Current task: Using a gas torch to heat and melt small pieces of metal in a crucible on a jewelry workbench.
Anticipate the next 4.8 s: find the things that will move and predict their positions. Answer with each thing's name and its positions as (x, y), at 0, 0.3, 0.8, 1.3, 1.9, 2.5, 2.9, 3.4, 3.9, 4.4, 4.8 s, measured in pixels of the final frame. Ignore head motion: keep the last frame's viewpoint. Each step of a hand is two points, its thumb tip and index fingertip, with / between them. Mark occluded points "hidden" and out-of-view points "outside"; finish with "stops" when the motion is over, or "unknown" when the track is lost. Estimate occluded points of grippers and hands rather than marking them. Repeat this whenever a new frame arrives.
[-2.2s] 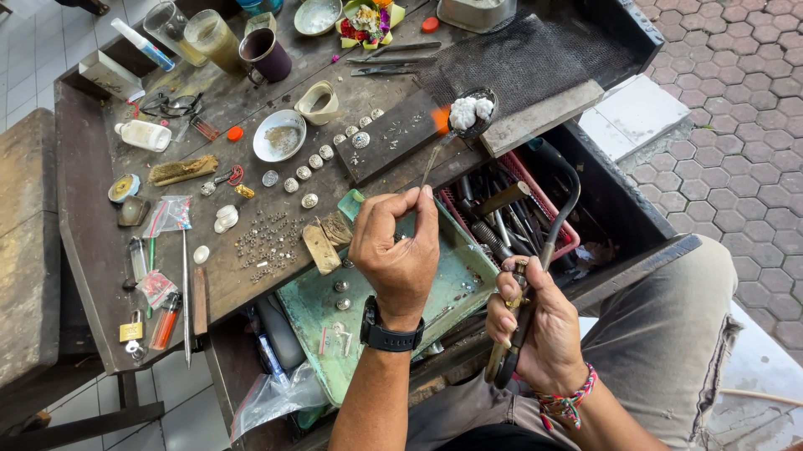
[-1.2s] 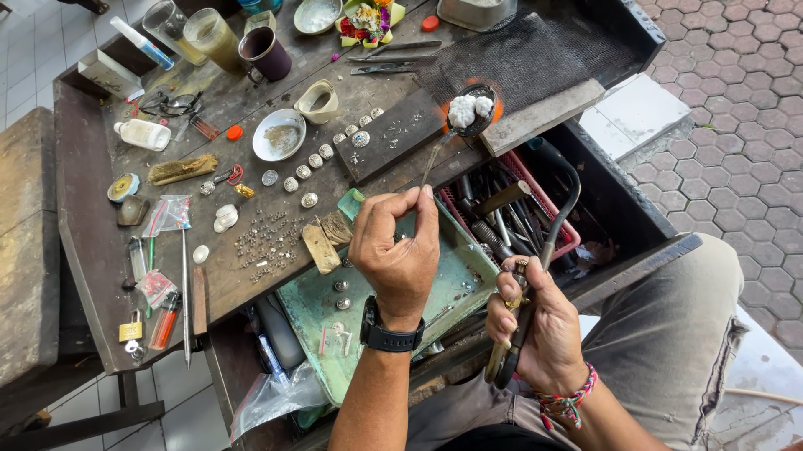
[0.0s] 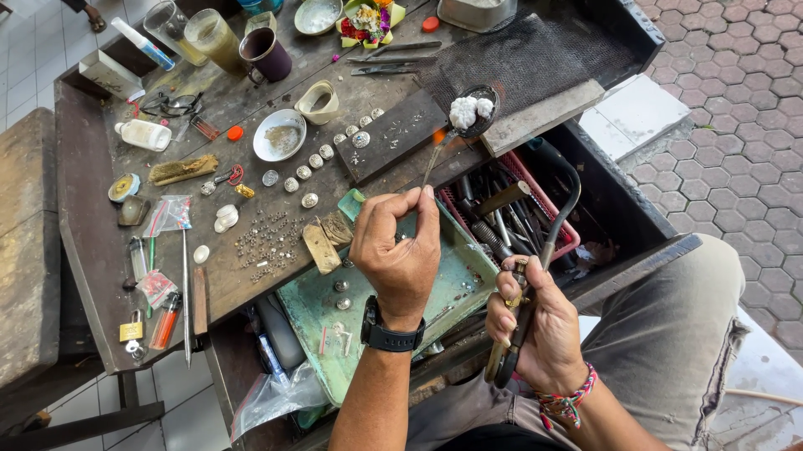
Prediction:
gas torch with curved black neck: (548, 249) (550, 249) (549, 249) (586, 253) (583, 257) (590, 254) (597, 252) (609, 253) (624, 250) (640, 239) (587, 246)
right hand: (533, 261)/(512, 264) (534, 261)/(510, 265) (535, 260)/(510, 265) (564, 260)/(539, 261) (545, 267)/(531, 265) (552, 262)/(536, 263) (557, 262)/(544, 259) (568, 258)/(557, 256) (581, 253)/(572, 251) (601, 245)/(581, 245) (557, 258)/(537, 260)

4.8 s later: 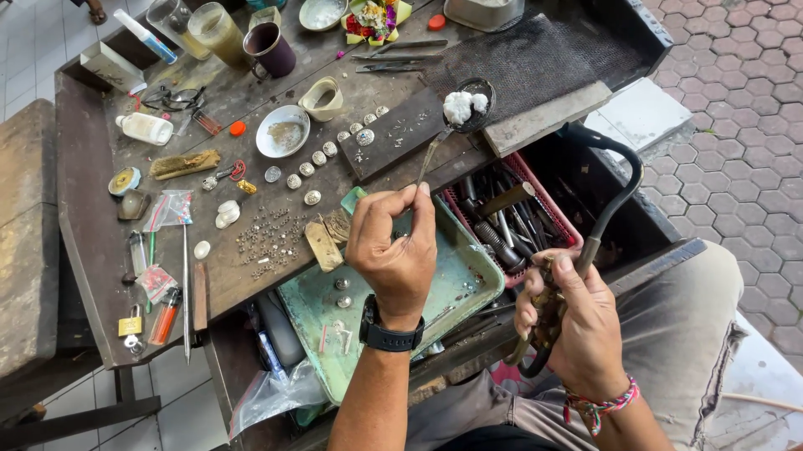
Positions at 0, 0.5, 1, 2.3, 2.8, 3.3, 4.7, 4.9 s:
gas torch with curved black neck: (590, 248) (587, 246) (585, 246) (564, 243) (559, 245) (561, 243) (537, 325) (529, 334)
right hand: (560, 259)/(539, 261) (558, 259)/(537, 261) (558, 256)/(536, 258) (547, 250)/(519, 251) (544, 251)/(517, 253) (546, 253)/(518, 253) (548, 268)/(552, 278) (542, 266)/(544, 278)

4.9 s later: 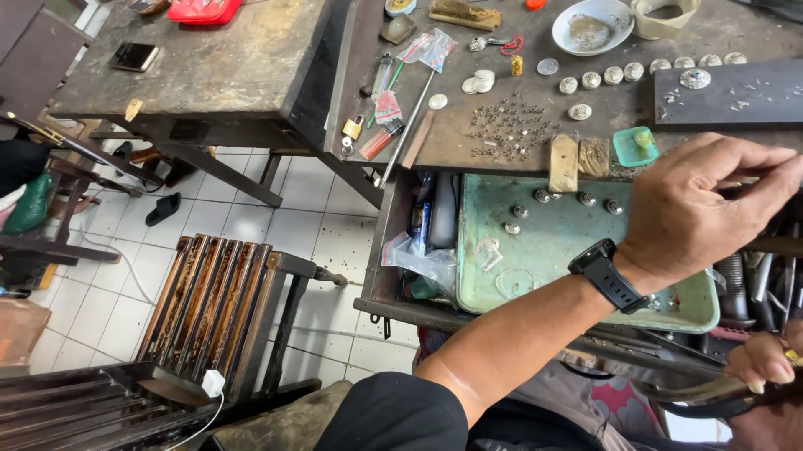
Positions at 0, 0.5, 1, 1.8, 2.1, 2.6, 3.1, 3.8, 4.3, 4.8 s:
gas torch with curved black neck: (721, 391) outside outside outside outside outside outside outside stops
left hand: (794, 164)/(783, 166) outside outside outside outside outside outside outside outside outside

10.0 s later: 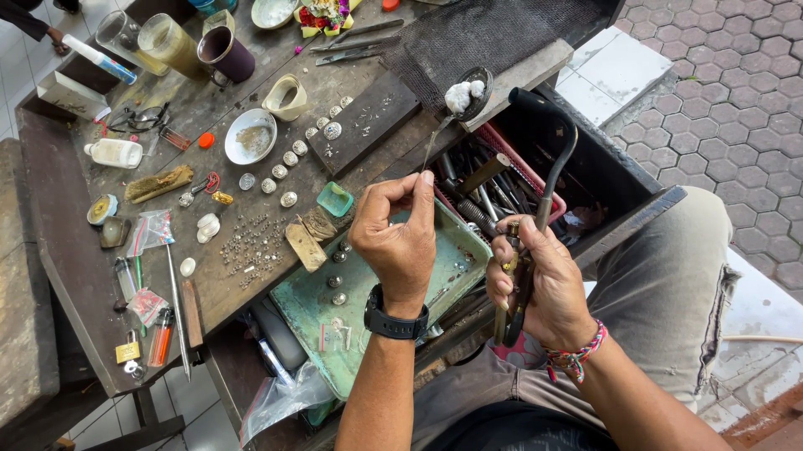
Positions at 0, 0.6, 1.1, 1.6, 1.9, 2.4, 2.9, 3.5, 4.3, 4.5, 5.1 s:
metal spoon with white lumps: (462, 108) (464, 108) (451, 116) (457, 113) (465, 110) (461, 111) (416, 94) (365, 102) (427, 32) (447, 20) (455, 22)
gas torch with curved black neck: (545, 210) (545, 210) (545, 212) (545, 212) (551, 211) (548, 213) (585, 188) (583, 187) (618, 188) stops
left hand: (425, 172)/(416, 180) (424, 171)/(416, 179) (422, 174)/(415, 181) (422, 174)/(415, 181) (425, 174)/(418, 181) (422, 173)/(413, 182) (380, 172)/(375, 178) (330, 168)/(323, 173) (386, 70)/(377, 77) (408, 51)/(398, 55) (405, 44)/(403, 41)
right hand: (527, 220)/(500, 223) (527, 220)/(501, 222) (529, 220)/(503, 224) (531, 222)/(504, 226) (537, 222)/(508, 223) (533, 222)/(506, 224) (569, 195)/(540, 197) (568, 194)/(538, 198) (602, 193)/(572, 195) stops

